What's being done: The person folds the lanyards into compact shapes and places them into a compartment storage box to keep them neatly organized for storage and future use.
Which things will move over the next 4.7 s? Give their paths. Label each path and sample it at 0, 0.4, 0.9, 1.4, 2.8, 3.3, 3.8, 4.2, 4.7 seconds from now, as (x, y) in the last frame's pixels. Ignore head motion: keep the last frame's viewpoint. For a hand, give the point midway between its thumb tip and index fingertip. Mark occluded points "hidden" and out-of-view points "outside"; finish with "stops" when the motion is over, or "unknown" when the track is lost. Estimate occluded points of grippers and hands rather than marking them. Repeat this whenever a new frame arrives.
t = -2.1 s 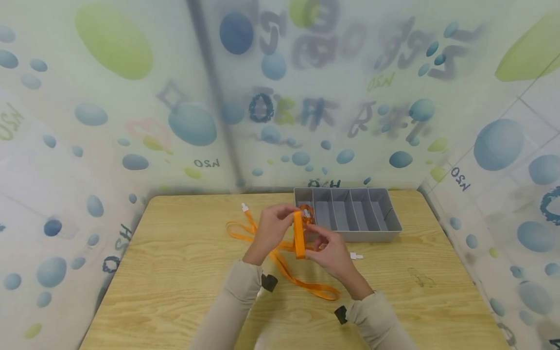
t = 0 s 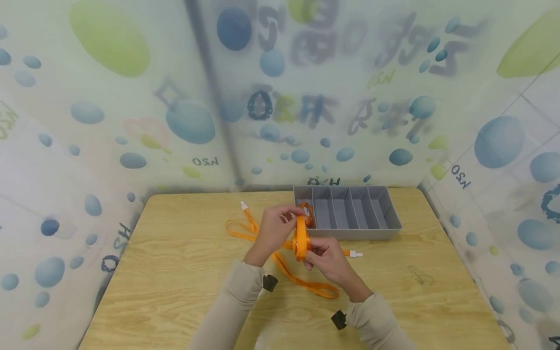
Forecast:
orange lanyard: (302, 238) (305, 239) (311, 232) (312, 230) (316, 225) (321, 222) (325, 218) stops
left hand: (299, 216) (304, 221) (304, 227) (305, 230) (307, 232) (302, 228) (292, 221) stops
right hand: (294, 253) (297, 249) (302, 237) (304, 235) (309, 226) (314, 223) (320, 221) stops

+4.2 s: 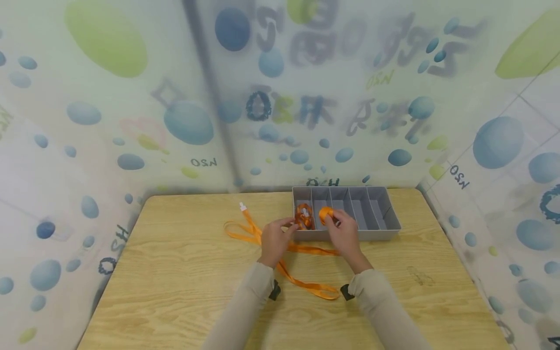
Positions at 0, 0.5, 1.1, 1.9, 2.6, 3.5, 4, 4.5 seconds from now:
left hand: (292, 222) (292, 223) (292, 223) (292, 223) (281, 246) (274, 261) stops
right hand: (322, 219) (322, 224) (318, 222) (317, 218) (304, 243) (287, 278) stops

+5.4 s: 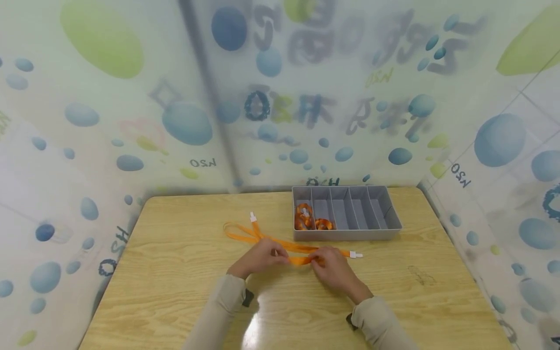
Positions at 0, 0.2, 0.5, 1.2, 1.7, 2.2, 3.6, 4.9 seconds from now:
orange lanyard: (297, 261) (300, 256) (302, 252) (304, 247) (305, 242) stops
left hand: (285, 263) (288, 261) (293, 259) (298, 253) (299, 251) (298, 248) (302, 252) (304, 246)
right hand: (305, 262) (304, 258) (299, 253) (299, 245) (304, 236) stops

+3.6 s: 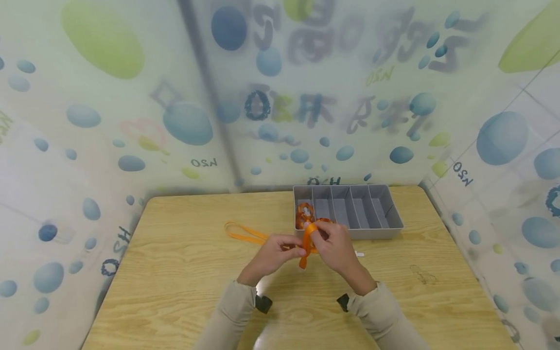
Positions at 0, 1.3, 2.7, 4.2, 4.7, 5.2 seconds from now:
orange lanyard: (308, 239) (306, 237) (304, 243) (298, 241) stops
left hand: (303, 251) (305, 245) (301, 239) (294, 225) stops
right hand: (304, 231) (302, 232) (297, 235) (294, 241) (291, 249) (289, 254)

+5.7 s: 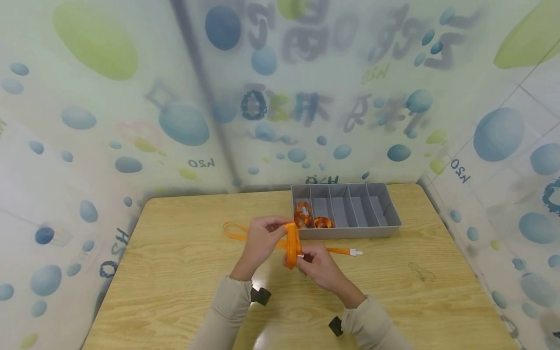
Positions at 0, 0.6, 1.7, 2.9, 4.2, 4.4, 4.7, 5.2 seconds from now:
orange lanyard: (292, 244) (293, 246) (302, 243) (308, 235) (340, 219) (342, 212) stops
left hand: (286, 225) (284, 223) (296, 239) (298, 239) (289, 224) stops
right hand: (283, 260) (282, 257) (294, 246) (301, 237) (337, 226) (339, 220) (339, 215) (334, 215)

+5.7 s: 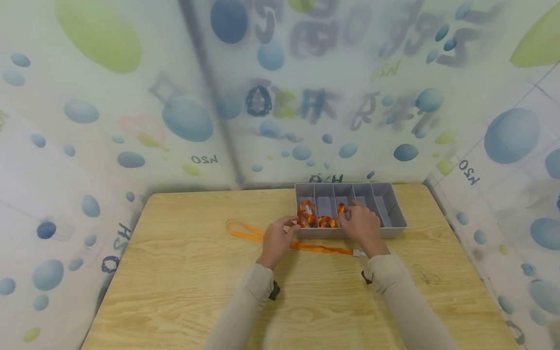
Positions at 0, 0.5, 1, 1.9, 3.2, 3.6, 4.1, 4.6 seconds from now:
left hand: (294, 222) (294, 222) (289, 225) (279, 241) (281, 249) (288, 247) (294, 246) (296, 248)
right hand: (339, 210) (337, 212) (324, 229) (312, 249) (305, 252) (299, 249) (301, 244) (302, 239)

